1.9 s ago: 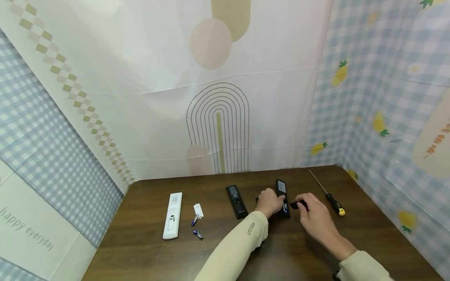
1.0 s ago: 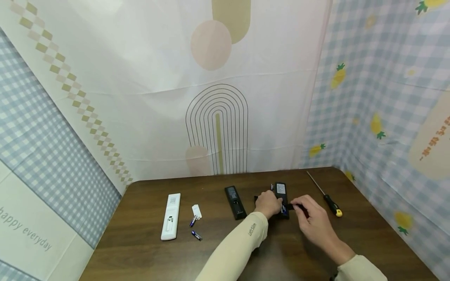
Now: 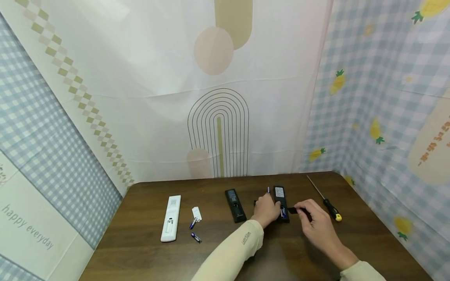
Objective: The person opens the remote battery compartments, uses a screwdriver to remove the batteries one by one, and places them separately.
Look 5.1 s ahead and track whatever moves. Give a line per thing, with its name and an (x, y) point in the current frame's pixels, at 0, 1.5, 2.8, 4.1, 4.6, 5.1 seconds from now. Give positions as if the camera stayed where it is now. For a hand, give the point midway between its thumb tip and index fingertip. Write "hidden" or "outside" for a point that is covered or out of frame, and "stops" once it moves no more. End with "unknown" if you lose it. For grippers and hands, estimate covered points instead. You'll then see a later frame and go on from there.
black battery cover with white dot: (295, 210) (301, 217) (295, 209) stops
left hand: (278, 202) (219, 231) (216, 237) (220, 232) (223, 232) (214, 227)
right hand: (297, 208) (303, 217) (296, 216) (297, 223) (326, 207) (330, 202)

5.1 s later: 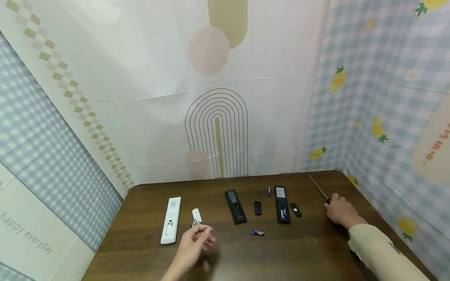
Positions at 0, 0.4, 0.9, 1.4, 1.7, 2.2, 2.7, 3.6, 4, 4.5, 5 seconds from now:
black and yellow screwdriver: (328, 199) (330, 199) (320, 194) (285, 215) (280, 219) (266, 233) (265, 237) (306, 214) (319, 209) (313, 209) (313, 209)
left hand: (213, 229) (210, 227) (208, 225) (210, 223) (211, 225) (220, 224) (220, 228) (255, 212) (282, 209) stops
right hand: (332, 202) (335, 204) (323, 200) (291, 222) (286, 227) (273, 238) (273, 241) (311, 222) (322, 217) (316, 216) (316, 215)

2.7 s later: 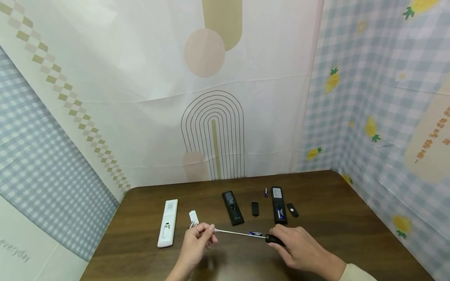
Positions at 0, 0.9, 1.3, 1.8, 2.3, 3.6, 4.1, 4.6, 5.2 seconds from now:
black remote with white label: (278, 205) (278, 205) (279, 204) (279, 202) (277, 201) (240, 195) (241, 187) (247, 186) (253, 188)
black and yellow screwdriver: (262, 237) (301, 214) (315, 209) (309, 208) (309, 209) (295, 222) (294, 226) stops
blue and silver battery: (279, 214) (279, 214) hidden hidden hidden (247, 208) (251, 200) (255, 201) (261, 204)
blue and silver battery: (282, 213) (282, 213) (282, 213) hidden hidden (250, 207) (253, 198) (257, 200) (262, 202)
plain black battery cover: (255, 208) (255, 208) (255, 208) (255, 208) (254, 209) (262, 215) stops
left hand: (217, 229) (252, 213) (278, 209) (281, 208) (280, 210) (245, 195) (247, 188) (251, 185) (256, 186)
right hand: (270, 241) (307, 221) (318, 216) (312, 215) (312, 215) (299, 231) (299, 236) stops

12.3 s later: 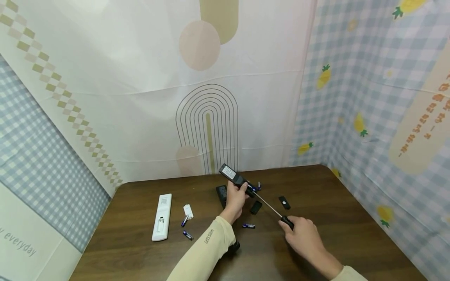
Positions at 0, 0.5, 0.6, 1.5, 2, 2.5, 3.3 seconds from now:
black remote with white label: (238, 180) (241, 180) (241, 180) (241, 183) (250, 186) (272, 200) hidden
black and yellow screwdriver: (282, 217) (284, 218) (284, 218) (284, 221) (294, 219) (305, 216) hidden
blue and silver battery: (254, 188) (351, 200) stops
left hand: (244, 179) (247, 180) (247, 180) (247, 183) (257, 188) (277, 203) unknown
right hand: (284, 227) (286, 227) (286, 227) (284, 226) (294, 226) (304, 222) unknown

